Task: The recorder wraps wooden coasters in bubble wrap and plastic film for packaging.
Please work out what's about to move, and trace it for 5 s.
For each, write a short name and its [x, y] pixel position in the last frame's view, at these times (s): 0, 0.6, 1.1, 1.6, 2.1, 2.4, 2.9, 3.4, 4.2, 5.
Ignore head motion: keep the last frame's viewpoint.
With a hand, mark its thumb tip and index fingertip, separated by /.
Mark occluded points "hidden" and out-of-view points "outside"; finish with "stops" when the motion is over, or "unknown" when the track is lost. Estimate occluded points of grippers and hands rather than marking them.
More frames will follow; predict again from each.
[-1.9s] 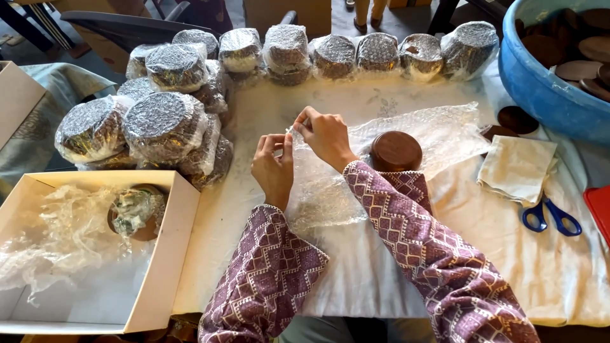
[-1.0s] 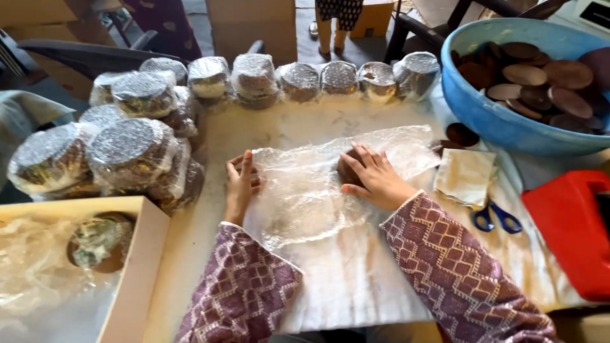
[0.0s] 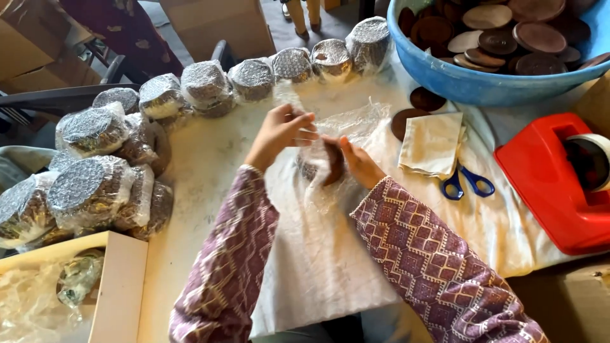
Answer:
round brown wooden coaster set: [322, 161] [320, 162] [322, 160] [318, 162] [320, 175] [320, 187] [314, 191] [314, 191] [314, 191] [325, 190]
clear bubble wrap sheet: [326, 150] [333, 151] [332, 149] [329, 146] [320, 158] [321, 163] [326, 166] [333, 169] stops
left hand: [309, 114]/[307, 117] [340, 115]/[338, 130] [349, 116]/[347, 133] [291, 149]/[264, 140] [311, 189]/[284, 184] [282, 188]/[245, 181] [279, 167]/[282, 172] [281, 167]/[284, 170] [284, 170]/[283, 177] [331, 186]/[330, 162]
right hand: [342, 143]/[321, 137] [345, 151]/[346, 125] [341, 155]/[350, 126] [346, 163]/[350, 130] [348, 166]/[337, 136] [340, 170]/[331, 143] [349, 147]/[365, 134] [364, 202]/[392, 180] [389, 204]/[398, 184] [383, 193]/[400, 172]

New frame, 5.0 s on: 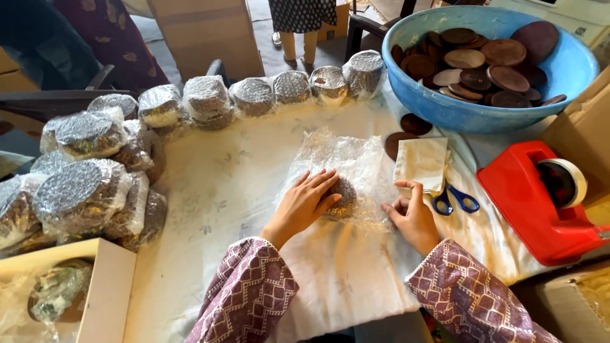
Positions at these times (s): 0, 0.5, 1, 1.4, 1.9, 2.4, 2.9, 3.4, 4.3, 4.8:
clear bubble wrap sheet: [341, 180] [338, 179] [333, 185] [337, 185] [323, 180] [333, 183] [331, 186] [329, 187] [330, 181] [332, 182]
left hand: [338, 195]/[336, 173] [356, 203]/[339, 178] [354, 200]/[333, 182] [354, 201]/[333, 184] [348, 200]/[333, 185] [330, 191]/[333, 169] [272, 184]/[265, 180] [291, 232]/[283, 229] [325, 221]/[309, 182] [289, 189]/[281, 166]
right hand: [384, 204]/[400, 186] [405, 186]/[404, 176] [377, 202]/[372, 184] [393, 178]/[393, 169] [329, 212]/[328, 180] [342, 204]/[339, 170] [344, 203]/[340, 174] [341, 205]/[339, 175] [341, 205]/[337, 167] [334, 219]/[325, 187]

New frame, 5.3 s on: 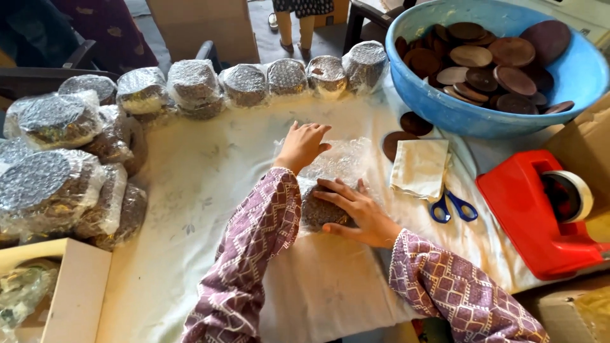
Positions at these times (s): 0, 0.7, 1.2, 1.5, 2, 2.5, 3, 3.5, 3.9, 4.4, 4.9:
round brown wooden coaster set: [327, 207] [325, 206] [323, 208] [324, 210] [325, 209] [324, 207] [320, 209] [321, 210] [317, 214] stops
clear bubble wrap sheet: [329, 184] [332, 189] [326, 199] [327, 201] [322, 204] [320, 205] [316, 207] [319, 209] [315, 214] stops
left hand: [331, 145]/[330, 124] [344, 156]/[329, 151] [342, 178]/[326, 171] [335, 186]/[327, 179] [327, 204]/[321, 200] [333, 234]/[326, 201] [333, 236]/[330, 206] [312, 234]/[312, 204] [234, 217]/[233, 206] [268, 229]/[258, 204] [289, 245]/[282, 242]
right hand: [324, 230]/[316, 193] [324, 229]/[315, 194] [324, 228]/[332, 184] [323, 229]/[335, 188] [338, 206]/[347, 183] [360, 204]/[355, 200] [340, 224]/[335, 185] [336, 232]/[326, 201] stops

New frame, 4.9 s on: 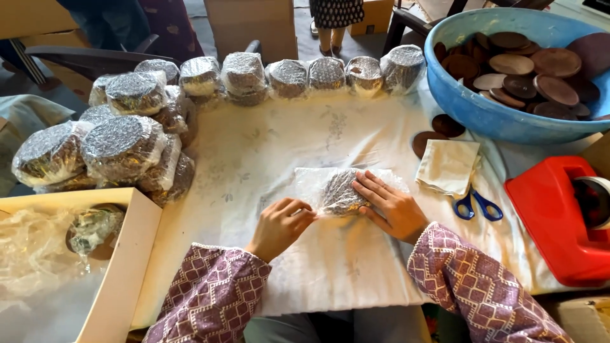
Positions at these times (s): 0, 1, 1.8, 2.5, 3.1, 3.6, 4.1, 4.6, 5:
left hand: [316, 219]/[310, 216] [348, 216]/[353, 190] [347, 212]/[353, 196] [342, 213]/[357, 197] [341, 206]/[349, 185] [341, 208]/[346, 185] [339, 208]/[346, 188] [335, 206]/[341, 183] [333, 206]/[340, 182]
right hand: [362, 209]/[354, 180] [358, 214]/[354, 179] [361, 208]/[358, 196] [366, 206]/[361, 195] [361, 208]/[357, 184] [362, 206]/[357, 184] [374, 202]/[357, 187] [366, 203]/[359, 188] [365, 207]/[360, 189]

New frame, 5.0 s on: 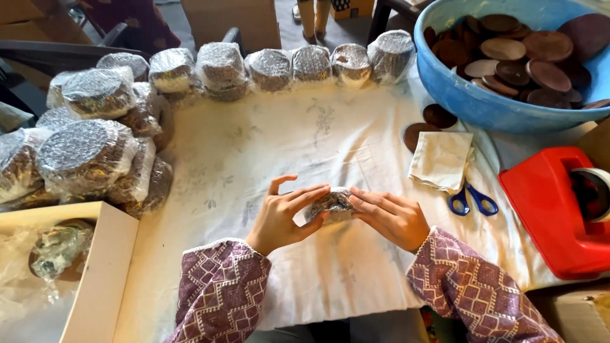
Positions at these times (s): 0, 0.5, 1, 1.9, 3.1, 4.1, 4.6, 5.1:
round brown wooden coaster set: [333, 205] [333, 205] [325, 187] [326, 190] [323, 193] stops
clear bubble wrap sheet: [333, 204] [333, 204] [325, 187] [328, 189] stops
left hand: [325, 215]/[331, 189] [329, 227]/[331, 188] [318, 202]/[312, 167] [318, 207]/[314, 172] [330, 206]/[319, 172] [329, 205]/[320, 175] stops
right hand: [358, 214]/[353, 196] [361, 210]/[355, 192] [347, 182]/[343, 160] [334, 189]/[324, 161] [336, 196]/[328, 175] outside outside outside

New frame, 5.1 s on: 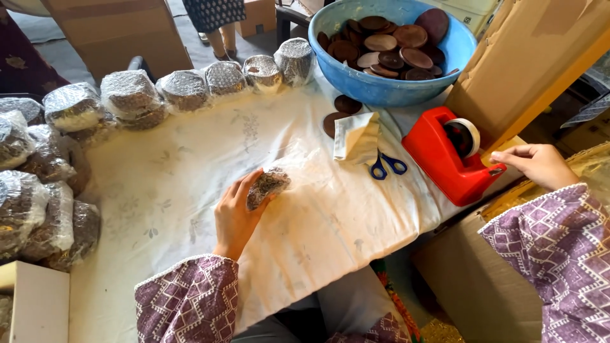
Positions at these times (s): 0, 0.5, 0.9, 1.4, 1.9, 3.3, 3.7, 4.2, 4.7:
strip of clear tape: [486, 150] [489, 142] [505, 175] [513, 174] [519, 168] hidden hidden [274, 154] [271, 159]
left hand: [272, 195]/[258, 169] [271, 196]/[258, 170] [271, 195]/[257, 169] [273, 194]/[259, 169] [272, 198]/[259, 170] [270, 197]/[257, 172] [271, 198]/[258, 170] [273, 199]/[249, 165] [275, 198]/[241, 163]
right hand: [498, 155]/[496, 160] [509, 151]/[505, 149] [522, 179]/[530, 166] [510, 182]/[516, 171] [509, 180]/[525, 164] [518, 188]/[520, 179] [507, 193]/[519, 177] [274, 160]/[282, 147] [264, 163]/[275, 149]

